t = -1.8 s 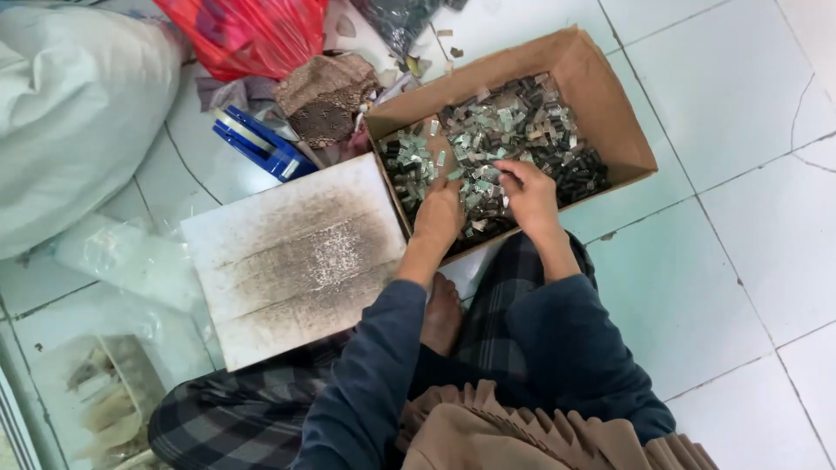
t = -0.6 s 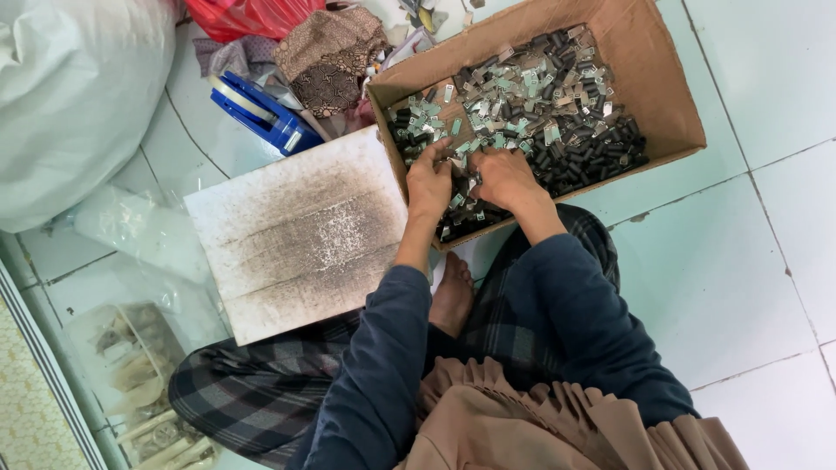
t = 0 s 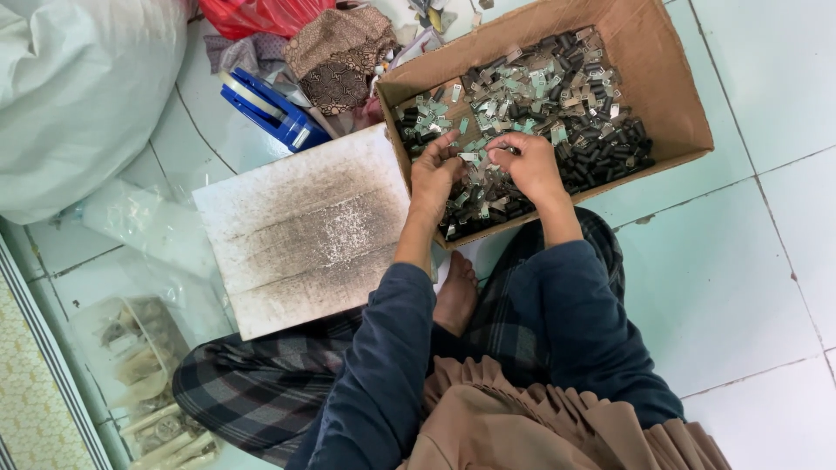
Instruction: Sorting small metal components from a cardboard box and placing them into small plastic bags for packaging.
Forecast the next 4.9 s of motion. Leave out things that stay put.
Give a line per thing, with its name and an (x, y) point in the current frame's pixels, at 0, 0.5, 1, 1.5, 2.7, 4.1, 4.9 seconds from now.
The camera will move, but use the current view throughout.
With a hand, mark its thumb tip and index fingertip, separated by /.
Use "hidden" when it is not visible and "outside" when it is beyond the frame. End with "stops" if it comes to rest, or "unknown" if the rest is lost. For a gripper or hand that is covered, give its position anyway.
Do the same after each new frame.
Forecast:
handful of small metal plates: (465, 157) (466, 169) (479, 160) (484, 160) (386, 202) (281, 245) (281, 245)
left hand: (457, 161)/(456, 133) (456, 138)/(482, 144) (455, 132)/(480, 133) (455, 131)/(482, 132) (354, 186)/(375, 163) (456, 144)/(457, 141) (459, 139)/(465, 118)
right hand: (494, 154)/(490, 148) (486, 156)/(477, 148) (506, 137)/(501, 109) (511, 126)/(505, 123) (387, 188)/(383, 180) (480, 159)/(477, 159) (493, 122)/(486, 115)

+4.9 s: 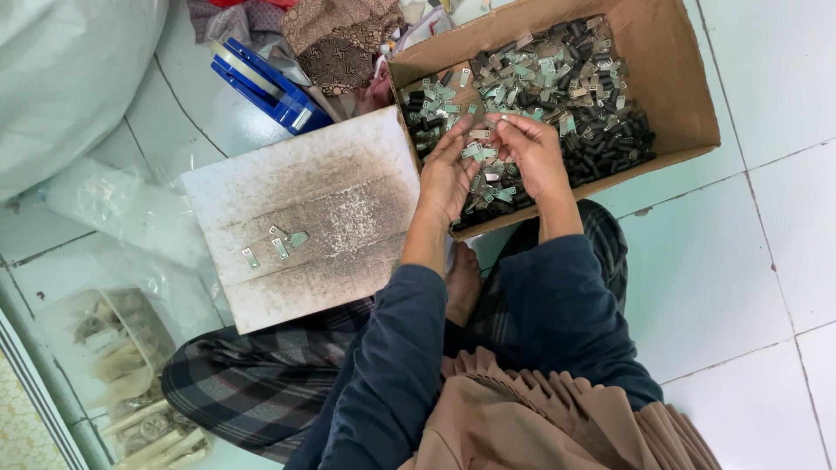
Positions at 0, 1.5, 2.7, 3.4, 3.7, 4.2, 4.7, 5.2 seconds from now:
handful of small metal plates: (481, 146) (333, 229) (301, 246) stops
left hand: (461, 138)/(467, 117) (307, 229)/(309, 203) (471, 148)/(466, 142) (453, 142)/(433, 136) (446, 140)/(438, 128) (470, 146)/(470, 128) (464, 144)/(462, 124) (464, 143)/(464, 125)
right hand: (499, 123)/(491, 116) (337, 209)/(329, 197) (482, 177)/(483, 163) (481, 175)/(479, 171) (485, 144)/(485, 134) (489, 159)/(475, 137) (498, 148)/(490, 122) (506, 141)/(498, 120)

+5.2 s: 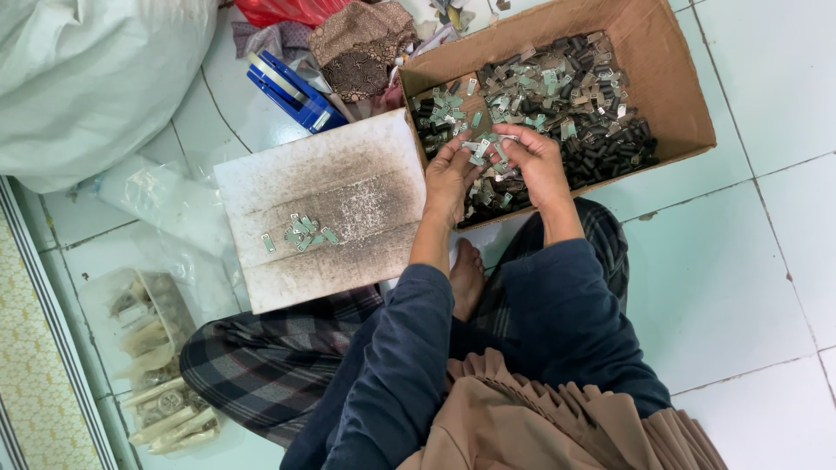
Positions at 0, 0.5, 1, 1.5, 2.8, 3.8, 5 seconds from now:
handful of small metal plates: (485, 148) (466, 171) (306, 214) (310, 220) (310, 220) (310, 220) hidden
handful of small metal plates: hidden hidden hidden hidden (495, 134) (443, 134) hidden
left hand: (466, 148)/(467, 132) (442, 166)/(450, 149) (305, 210)/(287, 188) (501, 153)/(510, 140) (489, 134)/(489, 129) (445, 141)/(442, 127) (225, 273)/(215, 256)
right hand: (503, 144)/(495, 125) (482, 160)/(470, 143) (336, 217)/(311, 201) (519, 137)/(513, 132) (507, 136)/(503, 130) (457, 142)/(455, 128) (247, 247)/(230, 247)

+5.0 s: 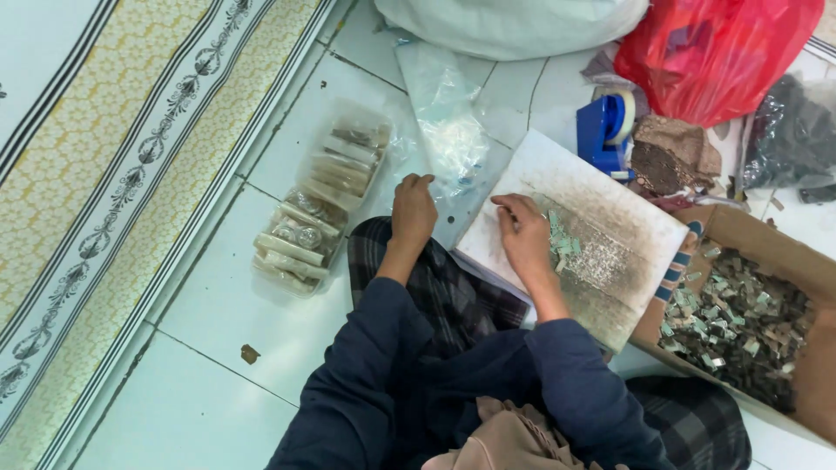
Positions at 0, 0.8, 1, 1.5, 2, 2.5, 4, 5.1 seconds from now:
small clear plastic bag: hidden hidden (453, 167) (442, 189) (471, 214) (494, 236) (506, 254) (560, 200)
left hand: (426, 195)/(432, 178) (418, 167)/(416, 145) (434, 159)/(435, 138) (422, 168)/(394, 146) (450, 205)/(420, 177) (460, 200)/(451, 170) (479, 254)/(490, 238) (555, 193)/(569, 161)
right hand: (502, 210)/(492, 198) (455, 209)/(450, 207) (456, 211)/(451, 208) (466, 219)/(460, 210) (505, 247)/(502, 243) (562, 255)/(518, 220) (526, 261)/(532, 263) (580, 204)/(578, 191)

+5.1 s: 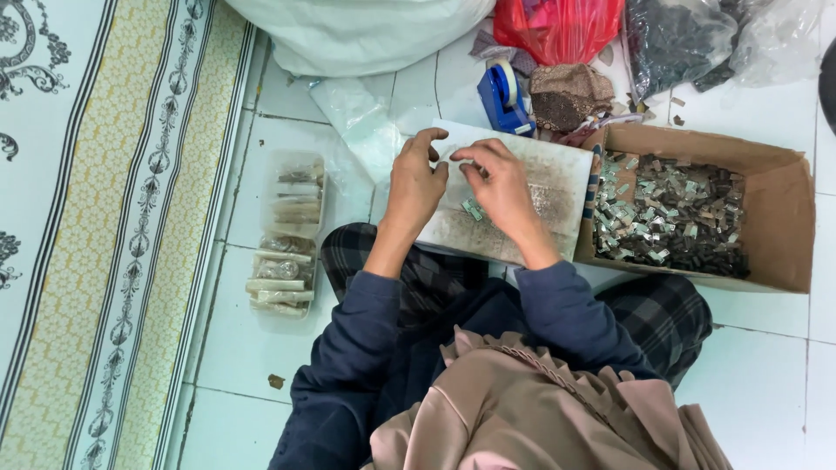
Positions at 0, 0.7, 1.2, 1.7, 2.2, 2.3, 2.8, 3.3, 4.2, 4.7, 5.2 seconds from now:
small clear plastic bag: (449, 167) (449, 183) (466, 196) (460, 211) (466, 215) (466, 217) (467, 220) (468, 214) (461, 215) (448, 204) (454, 207)
left hand: (439, 163)/(440, 135) (430, 177)/(450, 149) (439, 199)/(455, 171) (442, 210)/(455, 187) (449, 217)/(461, 194) (449, 219)/(461, 198) (456, 226)/(467, 209) (446, 219)/(459, 192) (442, 212)/(450, 189) (430, 203)/(439, 179) (438, 207)/(445, 180)
right hand: (464, 165)/(455, 156) (491, 204)/(503, 192) (489, 210)/(501, 201) (504, 210)/(511, 198) (509, 213)/(509, 201) (509, 212)/(509, 201) (511, 206)/(513, 200) (513, 198)/(515, 189) (475, 202)/(480, 187) (503, 226)/(510, 217) (513, 200)/(515, 195)

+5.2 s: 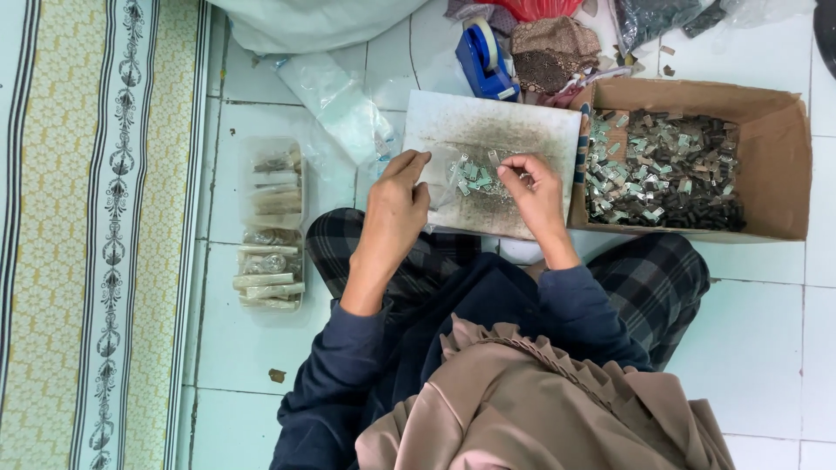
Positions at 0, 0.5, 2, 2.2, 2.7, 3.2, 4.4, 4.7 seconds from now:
left hand: (421, 184)/(427, 155) (418, 191)/(421, 154) (422, 193)/(426, 170) (429, 195)/(431, 171) (409, 198)/(411, 158) (430, 198)/(431, 175) (425, 187)/(425, 165) (416, 186)/(414, 155)
right hand: (501, 170)/(503, 164) (497, 170)/(496, 161) (480, 173)/(487, 165) (487, 162)/(492, 157) (465, 185)/(474, 181) (482, 172)/(489, 168) (461, 162)/(461, 156) (467, 149)/(465, 142)

